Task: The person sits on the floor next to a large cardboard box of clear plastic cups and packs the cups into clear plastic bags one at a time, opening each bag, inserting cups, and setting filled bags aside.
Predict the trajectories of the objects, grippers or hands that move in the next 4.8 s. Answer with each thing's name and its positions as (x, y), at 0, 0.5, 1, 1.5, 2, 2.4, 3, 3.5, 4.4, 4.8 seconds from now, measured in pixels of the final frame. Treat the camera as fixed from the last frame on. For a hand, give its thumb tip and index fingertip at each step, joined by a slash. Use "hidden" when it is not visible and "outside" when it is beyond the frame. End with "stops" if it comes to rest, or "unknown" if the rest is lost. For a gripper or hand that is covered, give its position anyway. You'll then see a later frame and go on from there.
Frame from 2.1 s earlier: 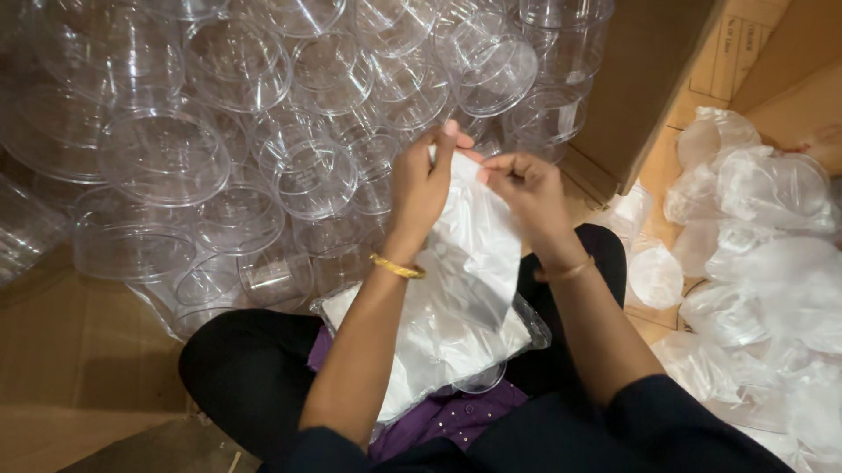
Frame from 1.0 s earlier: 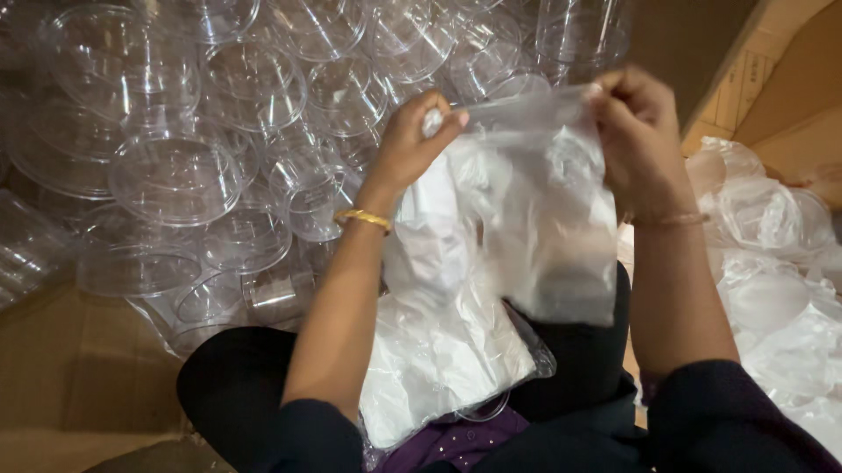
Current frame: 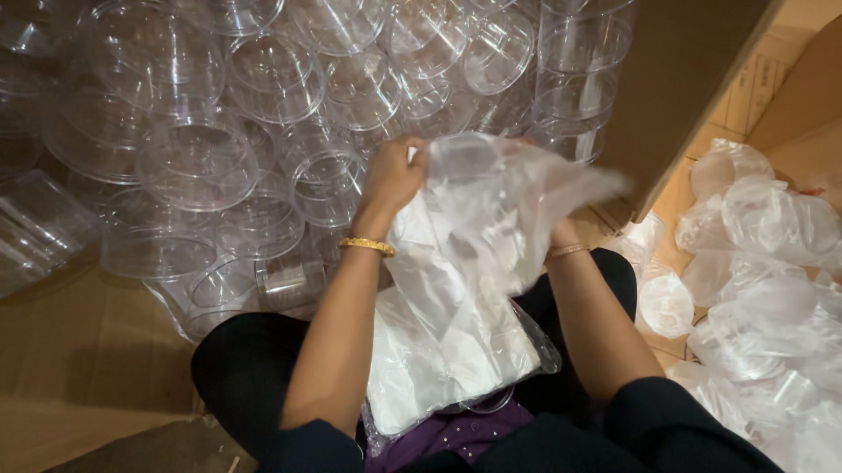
bunch of white plastic bags: (432, 256) (445, 249) (486, 208) (528, 162) (447, 218) (423, 261) (426, 278) (438, 282) (442, 282) (424, 280)
clear plastic bag: (513, 197) (549, 215) (751, 231) hidden hidden hidden hidden hidden hidden hidden
clear plastic cup: (474, 177) (515, 196) (762, 241) hidden hidden hidden hidden hidden hidden hidden
clear plastic bag: hidden hidden hidden hidden hidden hidden hidden hidden (457, 304) (451, 270)
clear plastic cup: hidden hidden hidden hidden (569, 125) (541, 128) (564, 129) stops
left hand: (421, 152)/(423, 154) (469, 136)/(453, 145) (526, 105)/(530, 48) (560, 49)/outside (448, 129)/(444, 75) (420, 183)/(425, 139) (379, 181)/(382, 190) (407, 171)/(405, 187) (450, 185)/(461, 186) (435, 147)/(435, 176)
right hand: (503, 147)/(495, 143) (506, 157)/(489, 153) (826, 264)/(806, 245) (649, 134)/(703, 93) (484, 178)/(539, 83) (524, 138)/(577, 90) (450, 148)/(467, 96) (442, 220)/(445, 181) (483, 176)/(475, 176) (533, 146)/(506, 167)

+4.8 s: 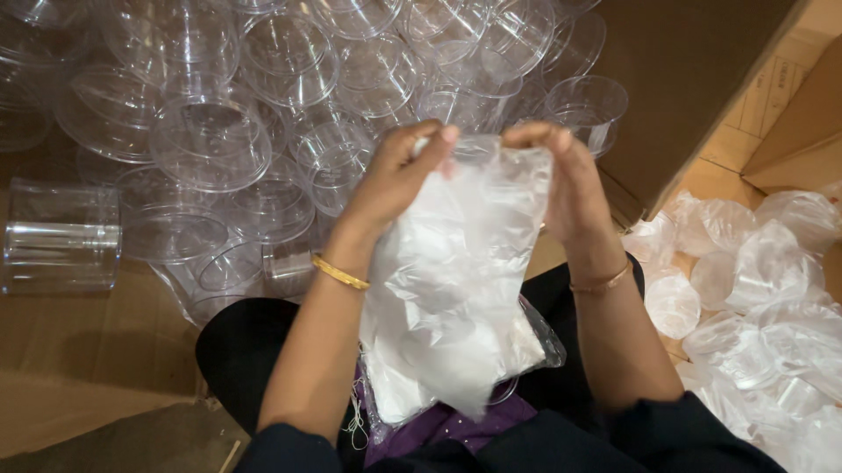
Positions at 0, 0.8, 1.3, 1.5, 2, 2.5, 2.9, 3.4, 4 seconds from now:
bunch of white plastic bags: (434, 269) (394, 231) (418, 210) (408, 211) (466, 214) (502, 222) (503, 226) (482, 252) (415, 236)
clear plastic bag: (467, 256) (511, 198) (536, 49) (512, 60) (546, 244) (793, 253) (771, 267) stops
clear plastic cup: (467, 108) (473, 100) (475, 96) (466, 104) (566, 242) (796, 260) (773, 275) stops
clear plastic bag: hidden hidden hidden hidden hidden hidden hidden (502, 261) (523, 121)
left hand: (451, 134)/(449, 164) (446, 102)/(424, 96) (422, 75)/(416, 87) (422, 94)/(413, 94) (505, 93)/(504, 76) (507, 92)/(510, 119) (502, 148)/(504, 136) (462, 155)/(469, 170) (421, 122)/(411, 110)
right hand: (551, 134)/(522, 156) (585, 109)/(578, 111) (512, 71)/(501, 75) (485, 106)/(483, 99) (625, 173)/(591, 196) (757, 208)/(763, 208) (517, 156)/(513, 149) (535, 161)/(526, 189) (515, 134)/(512, 135)

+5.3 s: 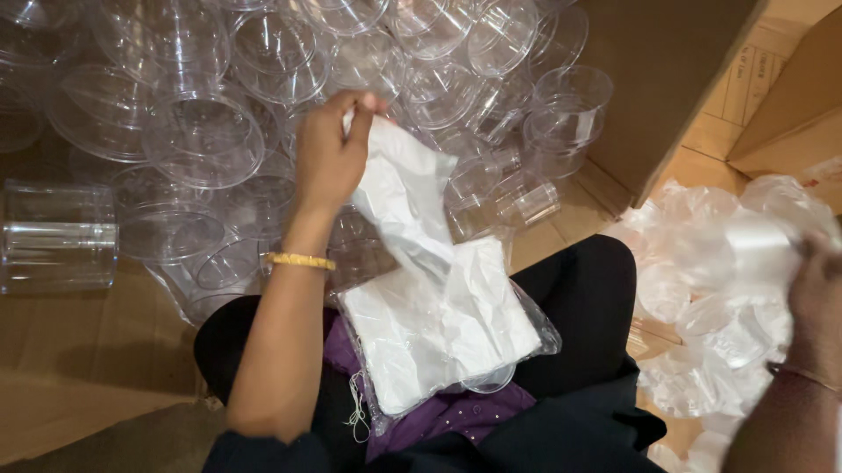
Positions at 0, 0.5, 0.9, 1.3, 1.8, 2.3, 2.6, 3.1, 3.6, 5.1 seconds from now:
bunch of white plastic bags: (401, 191) (423, 210) (409, 222) (400, 222) (339, 261) (372, 244) (392, 234) (394, 233) (400, 213) (279, 272)
clear plastic bag: hidden hidden hidden (408, 215) (415, 176) (461, 137) (479, 105) (437, 183) (698, 211) hidden
clear plastic cup: hidden hidden hidden hidden hidden (386, 117) (412, 123) (424, 158) (716, 211) hidden
left hand: (378, 100)/(383, 102) (387, 113)/(403, 127) (403, 136)/(391, 142) (354, 140)/(362, 152) (329, 160)/(314, 156) (343, 140)/(341, 103) (358, 116)/(365, 101) (371, 116)/(373, 119) (360, 101)/(385, 110) (282, 183)/(268, 190)
right hand: (792, 240)/(783, 244) (467, 166)/(472, 129) (430, 143)/(428, 133) (429, 135)/(426, 157) (431, 133)/(430, 133) (425, 104)/(426, 96) (468, 65)/(467, 57) (452, 106)/(431, 113) (751, 189)/(743, 190) (424, 162)/(421, 164)

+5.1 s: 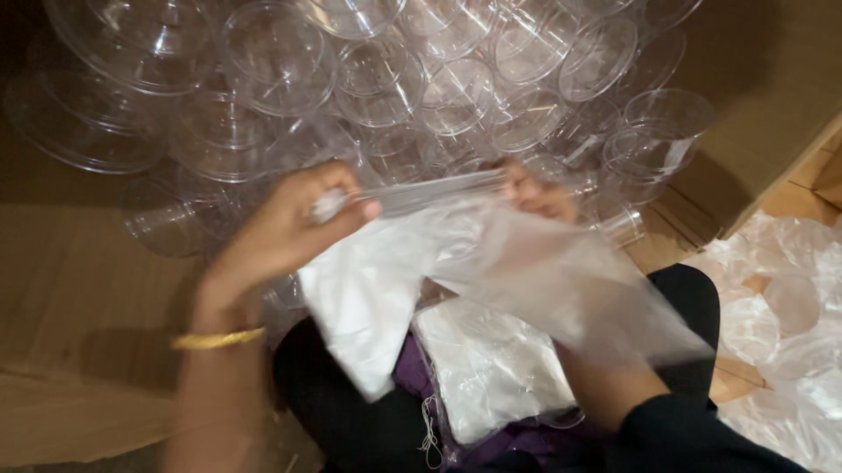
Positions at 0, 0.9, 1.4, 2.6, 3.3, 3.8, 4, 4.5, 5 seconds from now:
bunch of white plastic bags: (366, 296) (360, 223) (377, 238) (525, 258) (533, 288) (541, 291) (551, 286) (563, 250) (515, 213)
clear plastic bag: (553, 263) (475, 77) (433, 131) outside hidden hidden hidden hidden hidden
clear plastic cup: (379, 85) (387, 80) (403, 97) outside hidden hidden hidden hidden hidden
clear plastic bag: hidden hidden hidden hidden hidden (574, 298) (601, 301) (673, 199) (594, 133)
clear plastic cup: hidden hidden hidden hidden hidden hidden hidden (662, 141) (561, 112)
left hand: (374, 206)/(357, 212) (341, 50)/(335, 53) (344, 88)/(339, 71) (527, 141)/(527, 165) (557, 198)/(543, 201) (562, 188)/(560, 197) (554, 168)/(547, 194) (608, 145)/(604, 123) (520, 77)/(515, 74)
right hand: (506, 186)/(502, 187) (455, 50)/(453, 42) (446, 56)/(446, 54) outside (573, 212)/(569, 204) (597, 200)/(586, 197) (668, 191)/(650, 208) (721, 128)/(726, 124) (613, 87)/(608, 81)

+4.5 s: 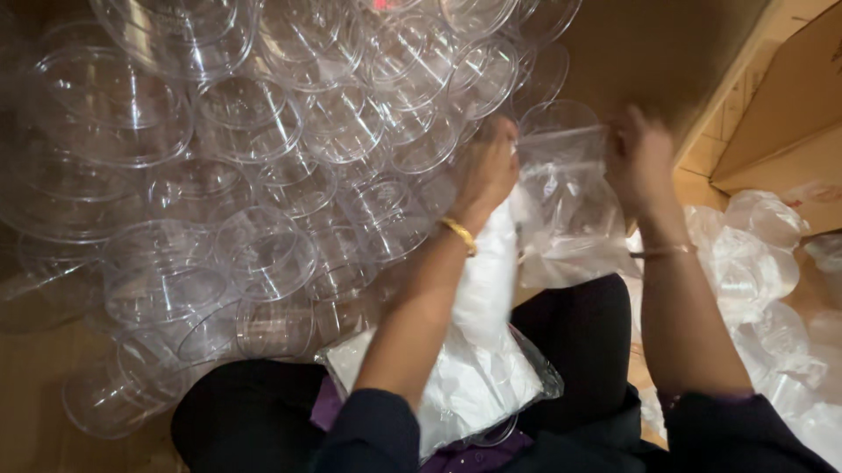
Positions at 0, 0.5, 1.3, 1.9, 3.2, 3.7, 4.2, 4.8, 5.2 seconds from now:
bunch of white plastic bags: (487, 256) (423, 231) (431, 233) (478, 293) (378, 317) (415, 314) (445, 332) (462, 292) (462, 312)
clear plastic bag: (568, 204) (461, 158) (522, 244) (815, 353) hidden hidden hidden hidden hidden
clear plastic cup: (563, 145) (450, 130) (530, 289) (812, 356) hidden hidden hidden hidden hidden
clear plastic bag: hidden hidden hidden hidden (453, 209) (492, 217) (478, 241) (720, 323) (725, 330)
clear plastic cup: hidden hidden hidden hidden hidden (436, 202) (461, 235) (722, 325) (718, 333)
left hand: (516, 152)/(509, 130) (407, 97)/(403, 95) (443, 118)/(441, 113) (464, 168)/(477, 177) (363, 237)/(349, 238) (388, 198)/(391, 184) (422, 212)/(426, 202) (441, 178)/(454, 185) (457, 196)/(462, 206)
right hand: (611, 129)/(615, 126) (503, 99)/(497, 95) (575, 220)/(564, 243) (559, 250)/(562, 207) (477, 220)/(467, 209) (487, 186)/(491, 162) (502, 192)/(482, 183) (752, 288)/(773, 301) (491, 243)/(486, 224)

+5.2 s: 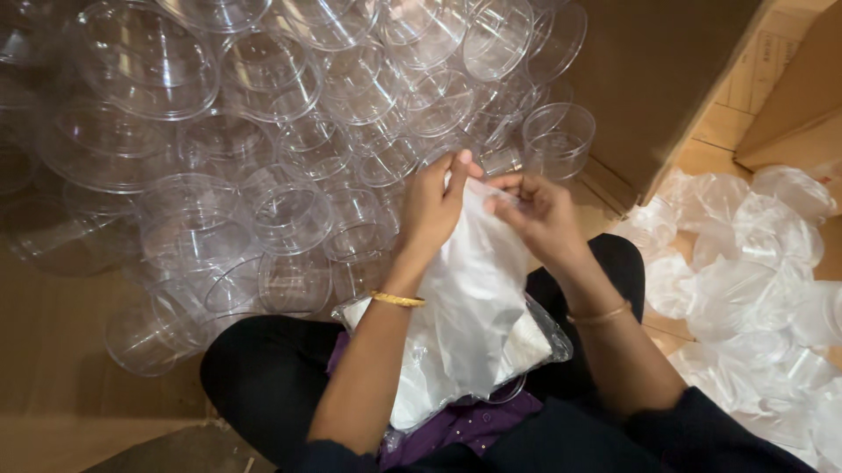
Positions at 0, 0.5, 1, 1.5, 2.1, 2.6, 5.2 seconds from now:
bunch of white plastic bags: (474, 276) (450, 313) (423, 286) (445, 276) (421, 235) (432, 262) (316, 148)
clear plastic bag: hidden (469, 326) (503, 231) (488, 223) (478, 159) (447, 208) hidden
clear plastic cup: hidden (454, 177) (454, 177) (463, 178) (433, 128) (447, 168) hidden
left hand: (470, 161)/(475, 173) (451, 211)/(458, 221) (432, 188)/(423, 192) (431, 175)/(427, 157) (390, 109)/(396, 101) (405, 115)/(402, 122) outside
right hand: (503, 209)/(499, 191) (499, 217)/(492, 223) (539, 172)/(533, 169) (504, 170)/(497, 157) (489, 92)/(482, 95) (466, 106)/(431, 132) outside

